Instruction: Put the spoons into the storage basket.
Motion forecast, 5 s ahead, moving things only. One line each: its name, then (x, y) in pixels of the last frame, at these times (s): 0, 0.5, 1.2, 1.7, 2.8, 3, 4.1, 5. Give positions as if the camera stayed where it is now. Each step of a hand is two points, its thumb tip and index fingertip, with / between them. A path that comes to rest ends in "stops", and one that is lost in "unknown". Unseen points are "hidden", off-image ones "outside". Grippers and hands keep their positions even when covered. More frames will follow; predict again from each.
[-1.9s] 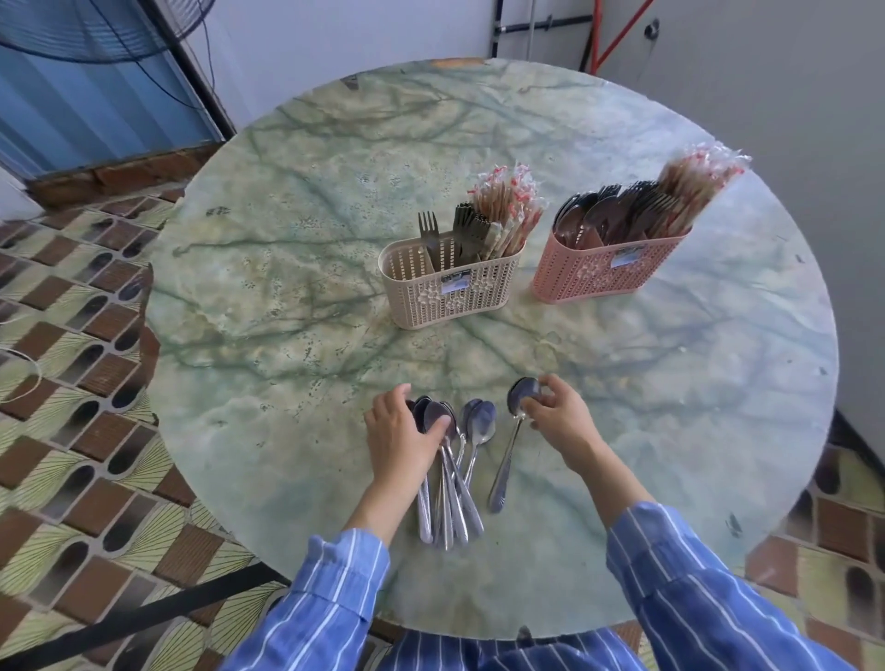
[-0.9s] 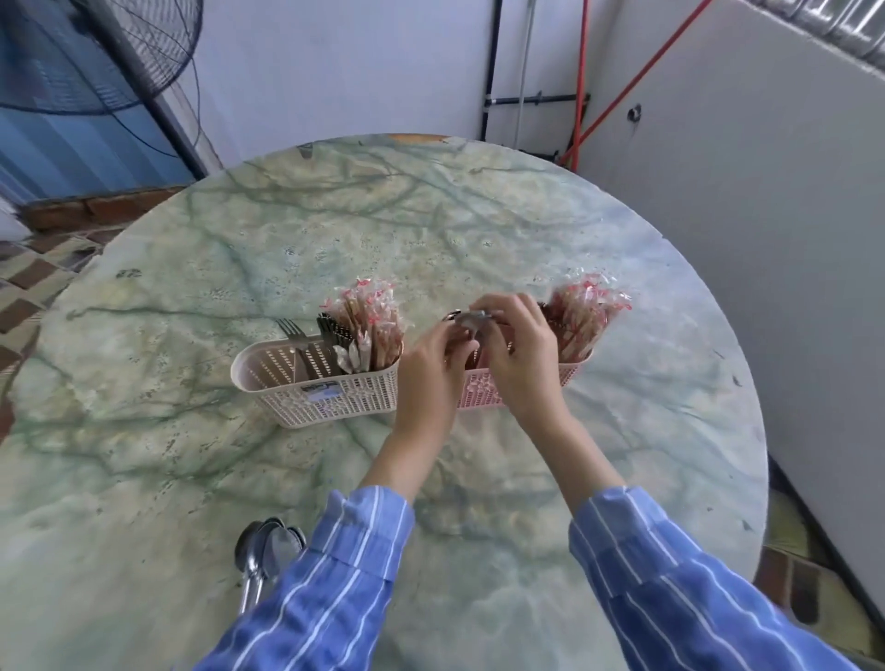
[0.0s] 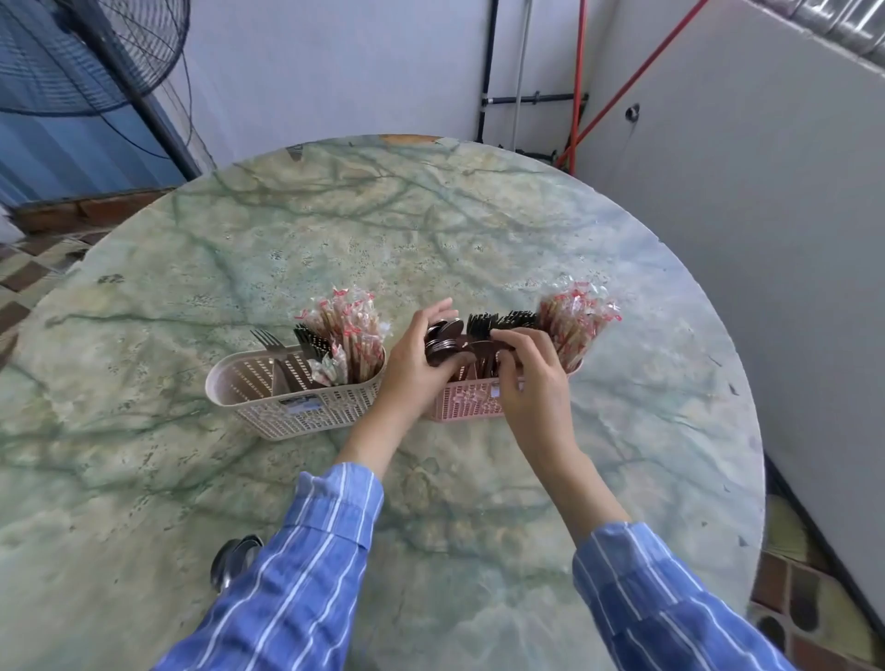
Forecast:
bunch of metal spoons: (235, 564) (235, 564) (235, 564) (235, 564) (235, 564) (235, 564) (235, 564) (251, 636)
left hand: (472, 354)/(448, 304) (459, 340)/(451, 323) (466, 330)/(464, 315) (469, 326)/(471, 318) (452, 333)/(457, 321) (446, 331)/(455, 316) (378, 467)/(374, 430) (276, 600)/(262, 549)
right hand: (509, 354)/(496, 333) (523, 340)/(508, 324) (534, 354)/(538, 336) (519, 344)/(528, 320) (509, 348)/(512, 320) (514, 348)/(511, 328) (457, 467)/(445, 450) (300, 585)/(299, 552)

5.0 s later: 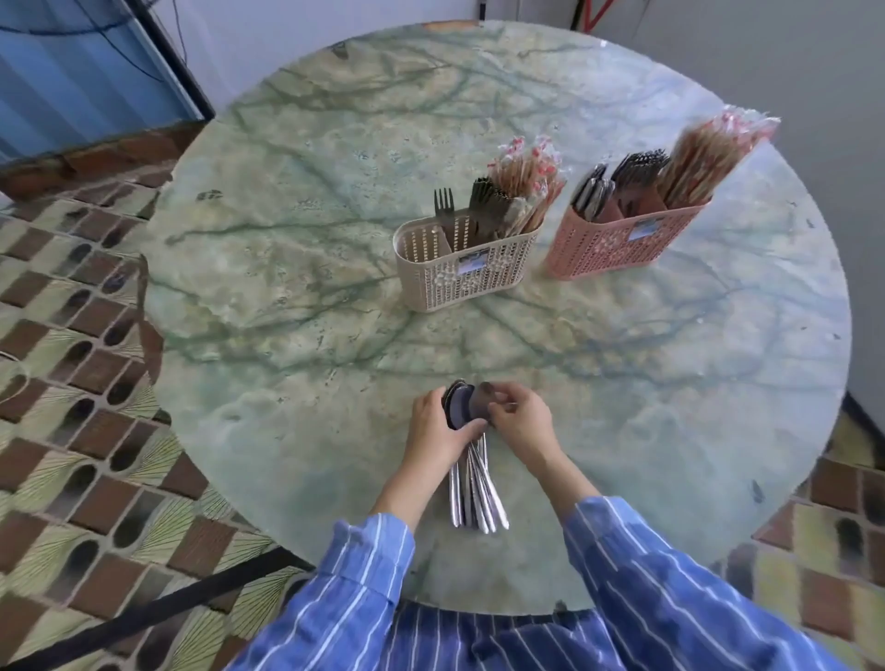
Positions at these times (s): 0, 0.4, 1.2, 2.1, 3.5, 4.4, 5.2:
bunch of metal spoons: (470, 450) (460, 448) (431, 297) (403, 218) (414, 223) stops
left hand: (483, 422)/(453, 392) (469, 411)/(448, 386) (426, 279)/(419, 247) (404, 225)/(407, 197) (458, 191)/(448, 162) (483, 193)/(494, 176) (444, 227)/(448, 192)
right hand: (498, 409)/(486, 389) (487, 421)/(482, 400) (441, 339)/(437, 331) (430, 247)/(423, 237) (489, 234)/(517, 209) (501, 216)/(495, 194) (484, 217)/(476, 186)

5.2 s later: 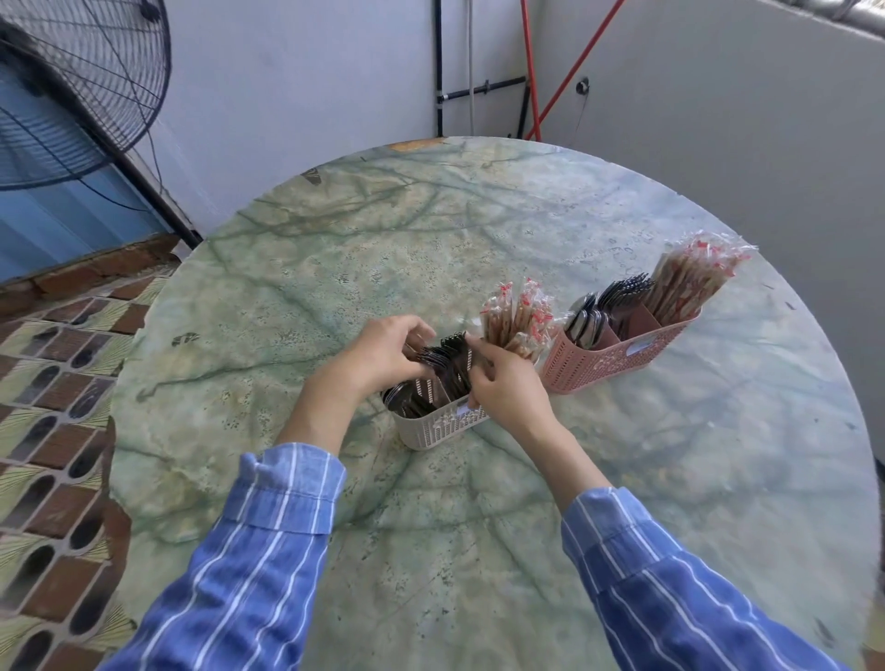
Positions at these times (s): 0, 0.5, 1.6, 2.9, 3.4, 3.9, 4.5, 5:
beige cutlery basket: (454, 410) (454, 410) (458, 390) (432, 355) stops
pink cutlery basket: (617, 347) (617, 347) (617, 347) (610, 350) (592, 342) (567, 312) (566, 303) (569, 300)
left hand: (437, 378)/(437, 339) (444, 389)/(410, 322) (442, 404)/(393, 393) (600, 379)/(553, 354) (590, 360)/(543, 343) (566, 325)/(519, 309) (575, 297)/(509, 289) (533, 283)/(513, 260)
right hand: (478, 362)/(465, 328) (471, 380)/(466, 345) (500, 374)/(511, 332) (668, 365)/(682, 336) (646, 340)/(659, 296) (616, 306)/(629, 264) (609, 300)/(622, 259) (609, 299)/(620, 258)

